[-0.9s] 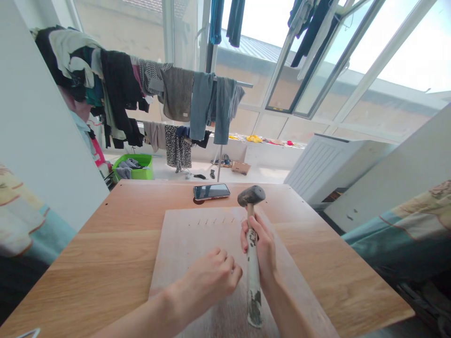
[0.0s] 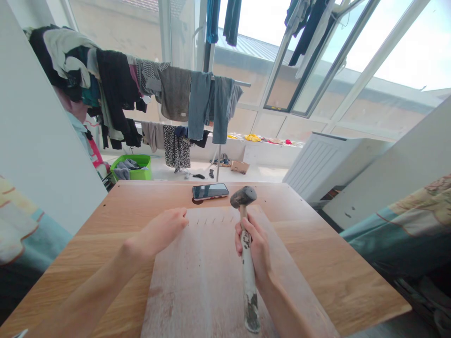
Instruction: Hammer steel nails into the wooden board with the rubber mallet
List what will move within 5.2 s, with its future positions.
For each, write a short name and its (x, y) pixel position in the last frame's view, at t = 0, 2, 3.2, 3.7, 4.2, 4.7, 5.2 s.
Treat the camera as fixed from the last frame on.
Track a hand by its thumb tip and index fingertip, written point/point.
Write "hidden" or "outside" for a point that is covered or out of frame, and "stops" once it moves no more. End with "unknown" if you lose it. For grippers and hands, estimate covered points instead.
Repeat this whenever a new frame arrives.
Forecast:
rubber mallet with white handle: (246, 244) (247, 256) (269, 271) stops
pale wooden board: (220, 265) (220, 265) (284, 256) (285, 259) (240, 261) (237, 254) (237, 254)
steel nail: hidden (191, 222) hidden hidden (205, 222) (206, 220) hidden
steel nail: (231, 219) (231, 219) (231, 219) (231, 219) (231, 219) (231, 219) (252, 215)
left hand: (175, 223)/(181, 232) (192, 225)/(193, 214) (253, 308)/(262, 270) (256, 287)/(265, 266) (185, 255)/(185, 243) (206, 221)/(204, 225) (210, 222)/(211, 224)
right hand: (242, 218)/(241, 229) (239, 239)/(234, 228) (362, 277)/(356, 268) (363, 278)/(355, 270) (302, 243)/(294, 238) (261, 214)/(256, 213) (250, 217)/(248, 223)

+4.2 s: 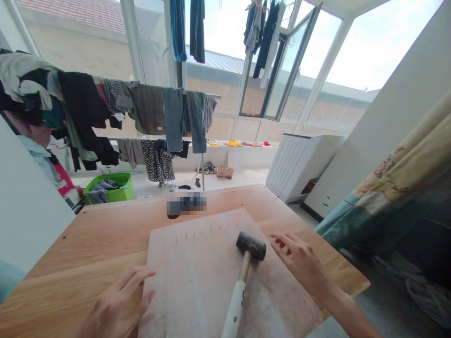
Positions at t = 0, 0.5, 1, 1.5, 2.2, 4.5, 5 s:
rubber mallet with white handle: (242, 280) (242, 280) (242, 280) (242, 280) (242, 280) (242, 280) (237, 292)
pale wooden board: (215, 272) (193, 280) stops
steel nail: (235, 223) (235, 223) (220, 225) hidden hidden hidden hidden
steel nail: (227, 225) (227, 225) (227, 225) (210, 225) hidden (193, 269) (193, 269)
steel nail: (211, 229) (211, 229) (211, 229) (211, 229) (202, 229) (193, 275) (193, 275)
steel nail: (202, 232) (202, 232) (202, 232) (192, 230) hidden (180, 286) (180, 286)
steel nail: (195, 235) (195, 235) (185, 234) hidden hidden (169, 280) (169, 280)
left hand: (153, 278)/(156, 265) (178, 236)/(178, 241) (184, 237)/(185, 239) (193, 232)/(195, 236) (204, 230)/(207, 234) unknown
right hand: (271, 243)/(266, 239) (235, 219)/(231, 220) (224, 225)/(223, 231) (215, 226)/(215, 232) (214, 225)/(213, 230) (265, 288)/(260, 274) (223, 304)/(228, 306)

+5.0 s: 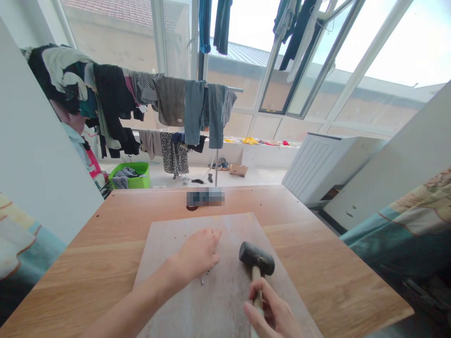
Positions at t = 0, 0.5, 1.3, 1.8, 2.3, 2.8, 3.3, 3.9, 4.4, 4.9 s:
rubber mallet with white handle: (257, 291) (276, 268) (271, 267) (272, 267) (274, 267) (274, 268) (274, 268) (273, 268) (272, 268) (276, 269)
steel nail: hidden (234, 232) (243, 227) stops
left hand: (211, 251)/(218, 246) (230, 235)/(235, 233) (241, 227)/(246, 227) (244, 227)/(246, 227) (243, 227)/(246, 225) (244, 227)/(245, 226) (245, 228)/(245, 229) stops
right hand: (244, 300)/(247, 303) (270, 265)/(268, 244) (261, 240)/(261, 249) (262, 239)/(258, 240) (265, 240)/(257, 237) (265, 240)/(258, 247) (264, 242)/(257, 242) (263, 243)/(257, 246) (262, 243)/(257, 249) (266, 242)/(262, 246)

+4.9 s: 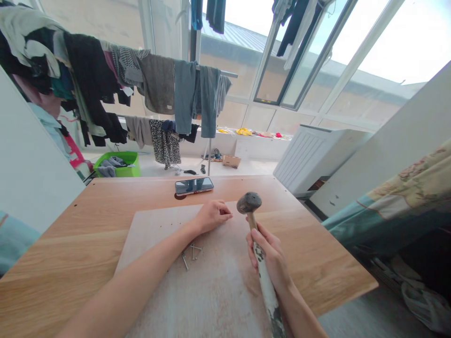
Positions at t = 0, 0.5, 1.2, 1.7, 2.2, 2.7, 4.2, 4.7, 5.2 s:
rubber mallet with white handle: (259, 253) (258, 253) (256, 253) (255, 253) (255, 254) (256, 254) (258, 254) (253, 244) (249, 252)
steel nail: (197, 248) (197, 248) (197, 248) (197, 248) (198, 232) (208, 229) (220, 217) stops
left hand: (231, 216)/(232, 219) (231, 216)/(232, 219) (210, 224)/(212, 223) (188, 251)/(186, 243) (190, 241)/(191, 240) (200, 231)/(205, 237) (218, 216)/(223, 217) (219, 217)/(224, 213) (218, 217)/(225, 212)
right hand: (251, 228)/(247, 233) (249, 229)/(245, 235) (245, 228)/(247, 241) (244, 229)/(246, 243) (245, 229)/(246, 243) (244, 228)/(247, 241) (248, 231)/(248, 241) (243, 221)/(240, 223) (239, 229)/(237, 232)

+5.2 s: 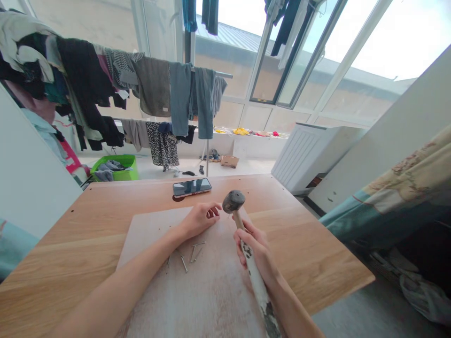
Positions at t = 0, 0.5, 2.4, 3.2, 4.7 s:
rubber mallet with white handle: (247, 252) (244, 255) (261, 260) (253, 243) (258, 267)
left hand: (216, 218)/(223, 212) (216, 218)/(221, 215) (218, 219)/(222, 210) (217, 219)/(221, 214) (199, 253)/(195, 250)
right hand: (237, 229)/(235, 232) (232, 233)/(233, 243) (236, 240)/(238, 222) (224, 213)/(230, 208) (232, 241)/(238, 238)

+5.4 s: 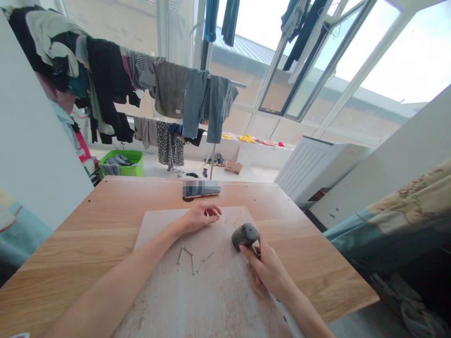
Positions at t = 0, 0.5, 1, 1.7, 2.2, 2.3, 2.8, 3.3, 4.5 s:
rubber mallet with white handle: (266, 274) (266, 274) (263, 261) (248, 252) (257, 263) (260, 271) stops
steel nail: (209, 256) (209, 256) (209, 256) (209, 256) (209, 256) (209, 256) (207, 231) (206, 210) (209, 221)
left hand: (220, 218)/(219, 218) (218, 221)/(218, 221) (216, 222)/(220, 213) (213, 223)/(222, 211) (216, 225)/(221, 214) (217, 224)/(217, 213) (215, 263)/(213, 252) (210, 212)/(210, 206) (203, 223)/(212, 226)
right hand: (242, 244)/(245, 241) (242, 244)/(246, 241) (236, 231)/(240, 227) (221, 221)/(224, 215) (230, 235)/(233, 229) (233, 244)/(236, 238) (236, 247)/(238, 243) (237, 246)/(239, 243) (237, 246)/(239, 236)

